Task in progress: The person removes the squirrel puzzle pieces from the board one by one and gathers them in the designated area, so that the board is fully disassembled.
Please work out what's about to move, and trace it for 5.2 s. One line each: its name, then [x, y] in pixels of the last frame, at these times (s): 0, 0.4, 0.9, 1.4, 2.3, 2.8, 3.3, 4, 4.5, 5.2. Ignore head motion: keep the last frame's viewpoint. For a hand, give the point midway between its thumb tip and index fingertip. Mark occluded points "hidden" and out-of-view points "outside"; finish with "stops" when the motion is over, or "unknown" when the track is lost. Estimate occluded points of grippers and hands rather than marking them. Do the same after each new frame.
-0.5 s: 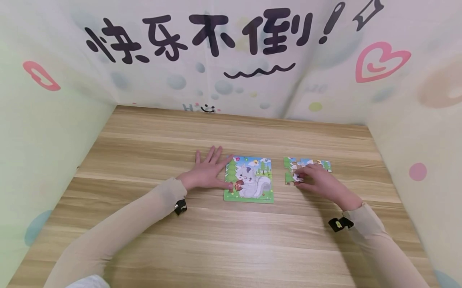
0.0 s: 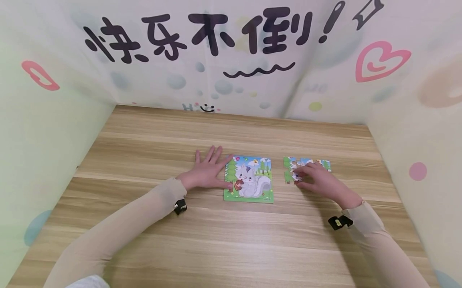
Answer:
right hand: [294, 179] [294, 179] [283, 176] [258, 177] [249, 178] stops

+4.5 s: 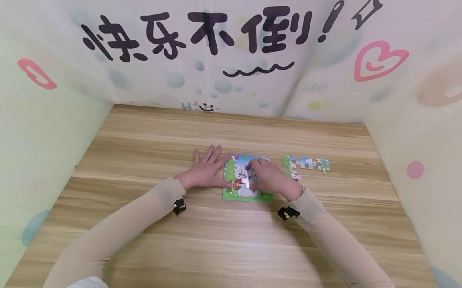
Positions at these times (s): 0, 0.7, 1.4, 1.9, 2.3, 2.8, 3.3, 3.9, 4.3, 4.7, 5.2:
puzzle piece with squirrel face: [248, 177] [249, 176] [249, 177] [251, 178] [260, 180] [279, 181] [297, 180] [307, 179] stops
right hand: [249, 177] [248, 177] [248, 175] [254, 175] [264, 177] [280, 178] [299, 178] [310, 178] stops

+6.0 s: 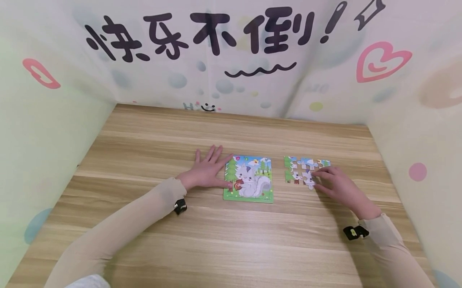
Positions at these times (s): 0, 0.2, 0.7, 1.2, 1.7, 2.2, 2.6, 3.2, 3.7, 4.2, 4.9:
right hand: [313, 181] [313, 181] [310, 178] [295, 175] [280, 173] [261, 181] [260, 182] [259, 181] [259, 179] [260, 181] [273, 181]

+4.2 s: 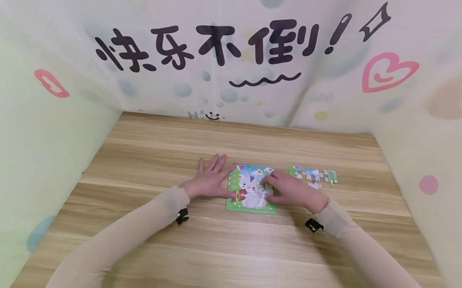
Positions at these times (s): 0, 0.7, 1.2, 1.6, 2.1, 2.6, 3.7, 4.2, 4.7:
puzzle piece with squirrel tail tip: [267, 190] [276, 192] [300, 191] [318, 192] [333, 194] stops
right hand: [263, 192] [277, 192] [300, 190] [323, 192] [335, 196] [338, 196] [334, 190] [304, 189] [270, 193]

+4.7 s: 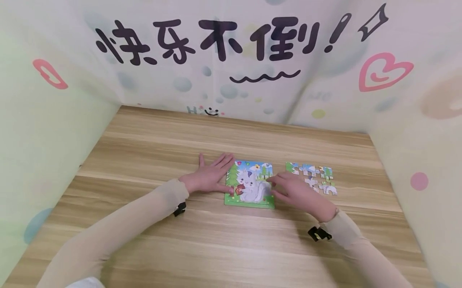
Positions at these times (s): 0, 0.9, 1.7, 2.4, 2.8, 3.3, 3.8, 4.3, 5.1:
corner puzzle piece with acorn and trunk: [234, 195] [234, 195] [235, 193] [235, 193] [235, 193] [236, 193] [243, 196] [263, 201] [293, 202]
right hand: [268, 188] [237, 194] [237, 194] [237, 194] [236, 193] [237, 193] [244, 196] [264, 202] [295, 205]

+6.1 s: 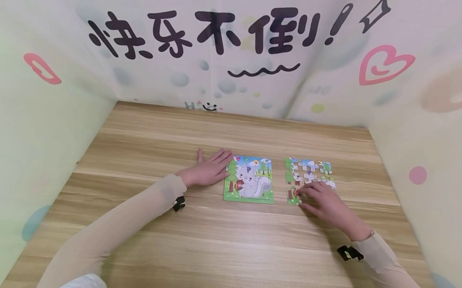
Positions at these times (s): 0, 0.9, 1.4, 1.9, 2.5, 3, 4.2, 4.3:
right hand: [297, 199] [292, 195] [275, 191] [257, 193] [250, 194] stops

